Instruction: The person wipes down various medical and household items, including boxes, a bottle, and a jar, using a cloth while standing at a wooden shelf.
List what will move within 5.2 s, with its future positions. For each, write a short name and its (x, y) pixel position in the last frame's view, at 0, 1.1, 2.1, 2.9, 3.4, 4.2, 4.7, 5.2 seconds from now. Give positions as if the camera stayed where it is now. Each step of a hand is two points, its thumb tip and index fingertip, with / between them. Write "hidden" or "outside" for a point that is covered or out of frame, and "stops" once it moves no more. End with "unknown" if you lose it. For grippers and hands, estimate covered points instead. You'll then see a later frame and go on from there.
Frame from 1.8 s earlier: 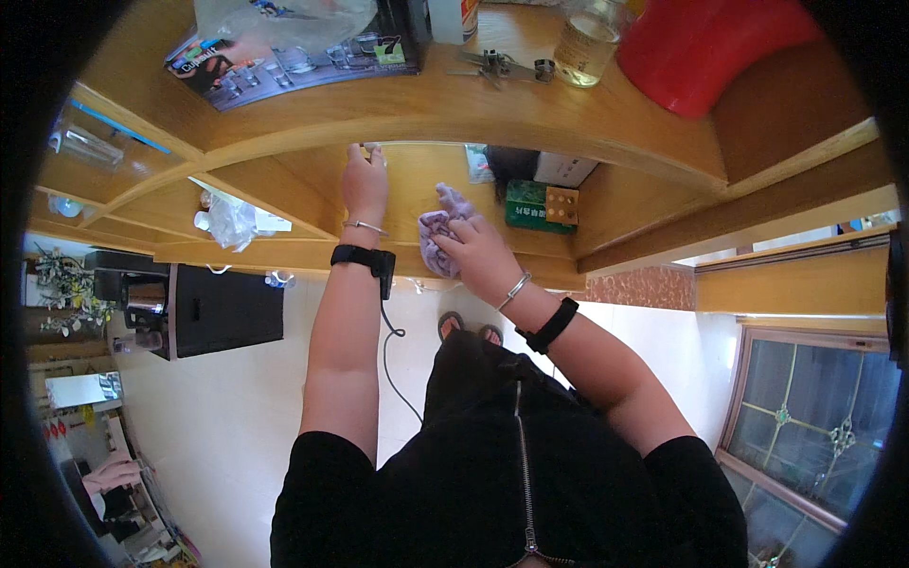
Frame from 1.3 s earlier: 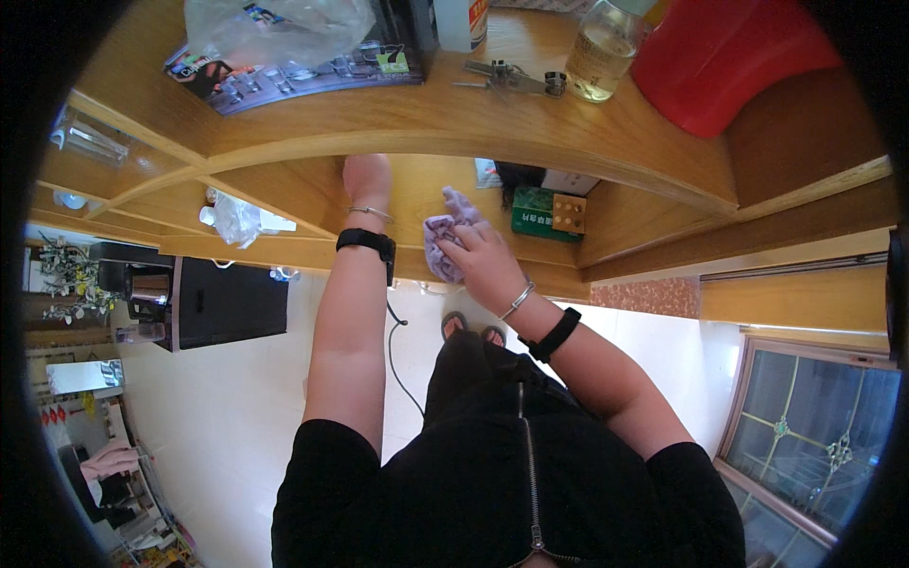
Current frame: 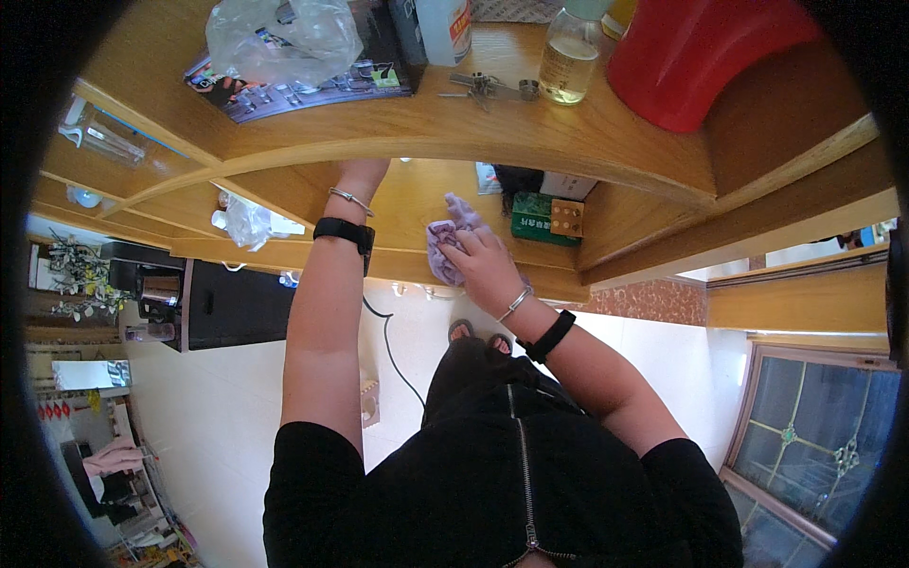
purple cleaning cloth: (447, 241) (450, 240) (514, 298) (451, 256) (447, 230) (438, 219) (423, 231) (327, 300)
green-capped bottle of yellow liquid: (571, 57) (571, 57) (573, 87) (422, 180) (410, 164) (398, 157) (387, 149) (387, 149)
left hand: (385, 133)/(379, 118) (398, 171)/(389, 168) (576, 153)/(537, 18) (430, 181)/(422, 172) (417, 167)/(411, 162) (400, 164)/(403, 167) (382, 238)/(388, 217) (249, 166)/(243, 150)
right hand: (462, 264)/(445, 247) (462, 262)/(448, 246) (504, 309)/(512, 245) (441, 238)/(435, 179) (426, 209)/(429, 164) (427, 188)/(420, 157) (434, 216)/(423, 180) (337, 291)/(318, 257)

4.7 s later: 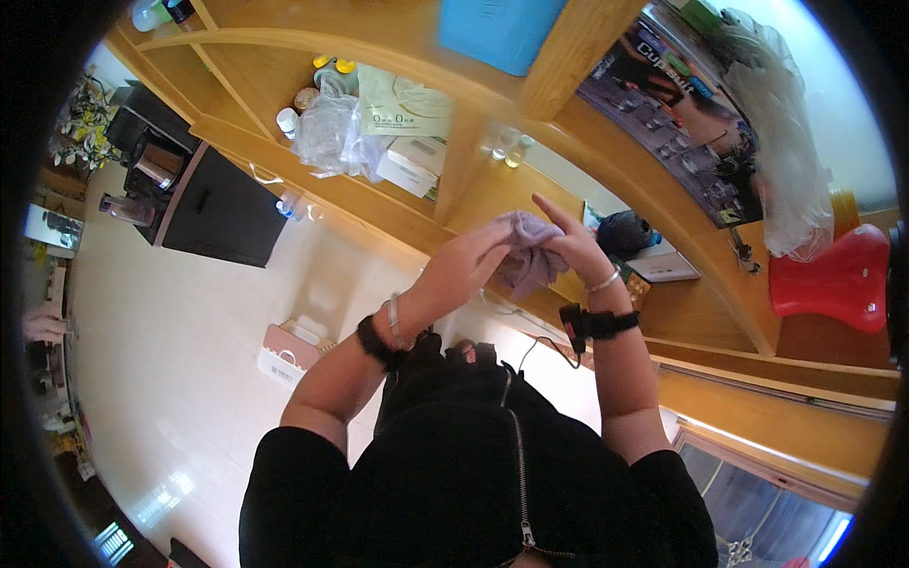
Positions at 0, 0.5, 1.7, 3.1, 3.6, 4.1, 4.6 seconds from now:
purple cleaning cloth: (528, 251) (428, 285) (478, 417) (518, 317) (483, 281) (482, 268) (535, 236)
pale green flat pouch: (405, 104) (405, 104) (355, 247) (536, 218) (494, 193) stops
left hand: (504, 246)/(512, 226) (393, 88)/(388, 63) (283, 263)/(283, 244) (465, 242)/(474, 221) (456, 243)/(452, 216) (457, 244)/(450, 222) (466, 245)/(453, 214)
right hand: (537, 240)/(532, 198) (443, 281)/(431, 233) (449, 483)/(414, 485) (536, 313)/(540, 261) (495, 271)/(495, 211) (490, 256)/(489, 203) (545, 218)/(536, 195)

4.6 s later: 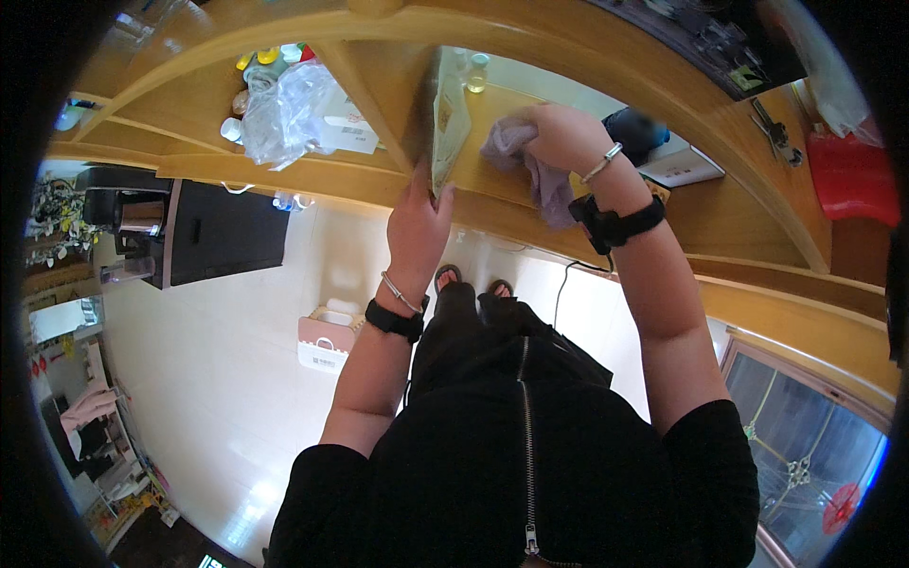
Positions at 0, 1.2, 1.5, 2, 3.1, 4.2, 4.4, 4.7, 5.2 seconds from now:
small clear bottle with white cap: (460, 64) (466, 56) (463, 60) (465, 69) (499, 89) (481, 70) stops
green-capped bottle of yellow liquid: (477, 74) (477, 74) (477, 74) (477, 74) (477, 74) (477, 74) (477, 74) (477, 74) (500, 83)
pale green flat pouch: (449, 121) (450, 116) (447, 118) (446, 119) (452, 99) (447, 102) (445, 100) (454, 97) (455, 96)
left hand: (448, 190)/(425, 160) (444, 189)/(424, 153) (444, 192)/(422, 155) (443, 192)/(421, 156) (448, 158)/(432, 142) (437, 166)/(424, 186) (439, 165)/(425, 186) (443, 167)/(428, 185) (446, 172)/(428, 187)
right hand: (530, 139)/(514, 116) (468, 55)/(465, 28) (469, 62)/(463, 43) (468, 66)/(462, 54) (502, 78)/(501, 64) (490, 66)/(483, 48) (492, 64)/(483, 45) (499, 63)/(486, 42) (504, 74)/(521, 62)

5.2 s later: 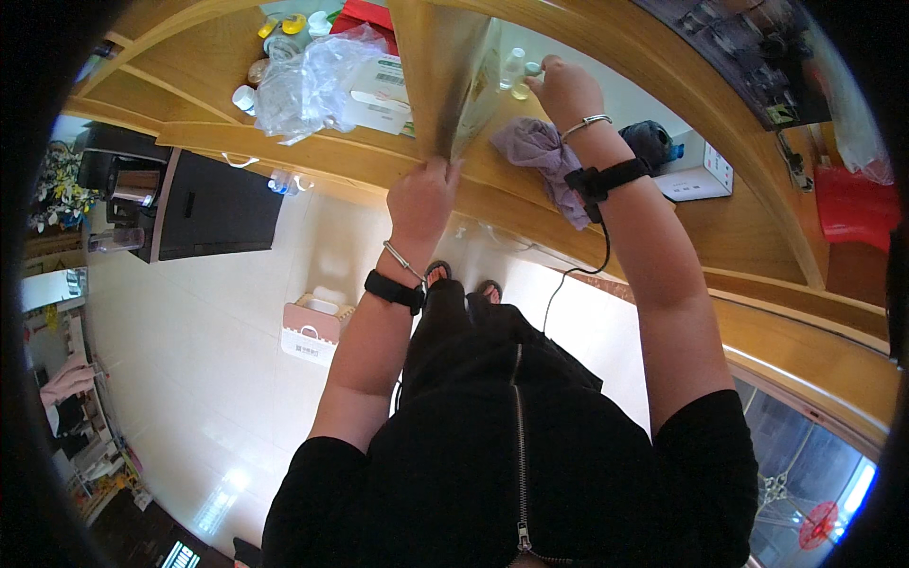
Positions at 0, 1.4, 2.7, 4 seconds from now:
purple cleaning cloth: (538, 152) (535, 148) (517, 203) (564, 254)
stack of white and green medicine boxes: (382, 97) (382, 97) (342, 150) (567, 102)
clear plastic bag with white contents: (331, 80) (331, 80) (290, 97) hidden
left hand: (461, 164)/(440, 178) (387, 142)/(353, 125) (387, 169)/(327, 160) (575, 137)/(527, 96)
right hand: (527, 75)/(545, 65) (540, 162)/(547, 117) (535, 218)/(527, 198) (577, 267)/(576, 241)

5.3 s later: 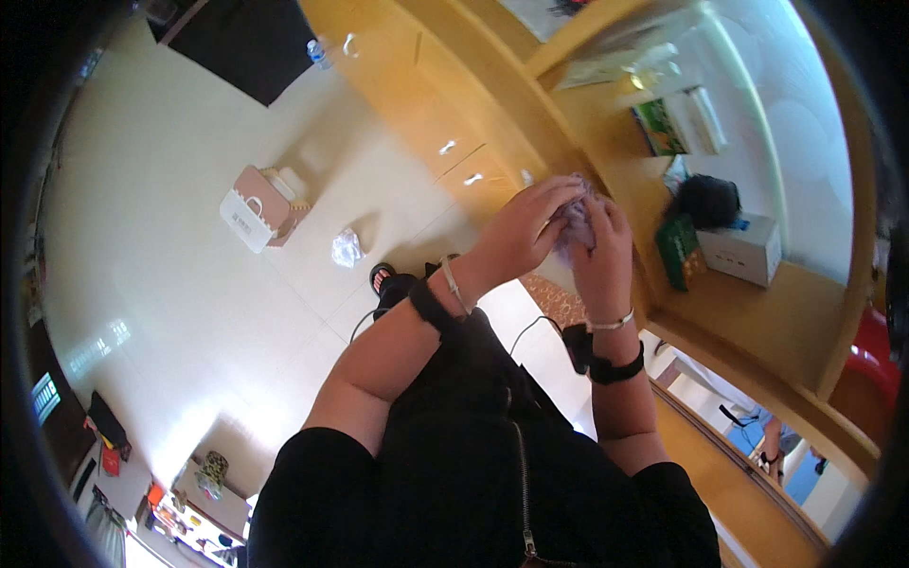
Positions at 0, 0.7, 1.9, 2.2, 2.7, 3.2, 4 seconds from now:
purple cleaning cloth: (574, 220) (386, 247) (395, 233) (367, 252) (465, 303) (544, 305) (553, 266)
clear plastic bag with white contents: (347, 248) (347, 248) (351, 208) (337, 202) (423, 231) (528, 224) (561, 185)
left hand: (558, 221)/(578, 191) (367, 242)/(371, 243) (335, 220)/(337, 209) (312, 212)/(305, 186) (376, 266)/(393, 218) (506, 266)/(528, 220) (537, 217)/(551, 177)
right hand: (577, 235)/(582, 199) (387, 241)/(385, 239) (408, 232)/(395, 220) (394, 256)/(365, 225) (489, 306)/(467, 252) (572, 312)/(559, 262) (563, 264)/(572, 191)

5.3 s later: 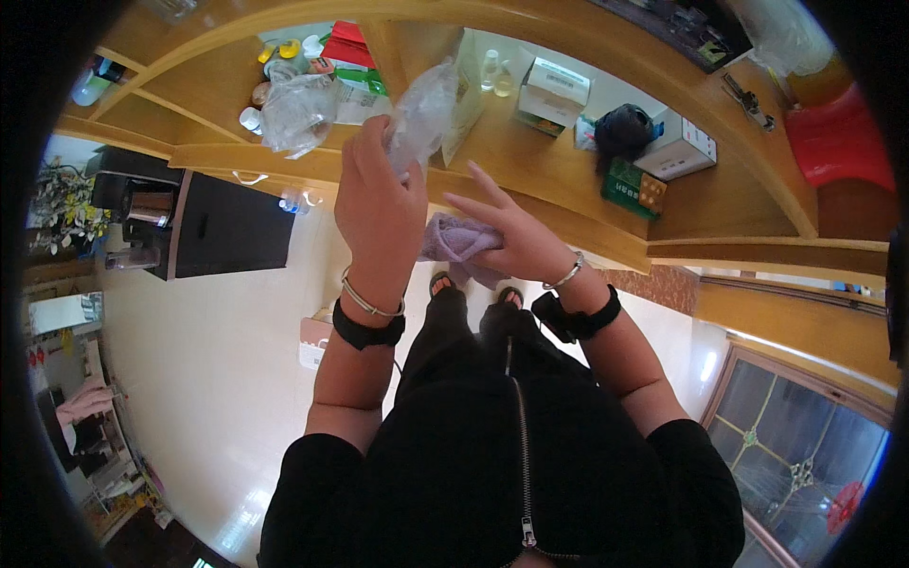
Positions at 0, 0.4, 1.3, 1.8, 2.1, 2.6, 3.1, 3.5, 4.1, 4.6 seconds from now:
purple cleaning cloth: (460, 244) (469, 229) (487, 216) (476, 206) (483, 204) (490, 208) (497, 205) (492, 209) (480, 204) (478, 211)
pale green flat pouch: (464, 102) (464, 102) (464, 102) (464, 102) (464, 102) (464, 102) (464, 102) (483, 96) (477, 86) (479, 85)
clear plastic bag with white contents: (423, 116) (415, 129) (470, 103) (452, 129) (458, 124) (464, 95) (463, 95) (454, 98) stops
left hand: (407, 161)/(382, 113) (406, 174)/(378, 120) (471, 144)/(458, 90) (450, 202)/(420, 168) (451, 180)/(444, 146) (452, 133)/(447, 100) (465, 147)/(456, 126) (482, 162)/(482, 147) (467, 173)/(463, 154) (461, 176)/(464, 155)
right hand: (479, 254)/(448, 198) (479, 237)/(446, 180) (479, 212)/(468, 153) (483, 209)/(474, 158) (490, 206)/(478, 166) (491, 207)/(475, 165) (493, 197)/(498, 144) (468, 187)/(481, 114) (456, 185)/(476, 110) (462, 192)/(478, 113)

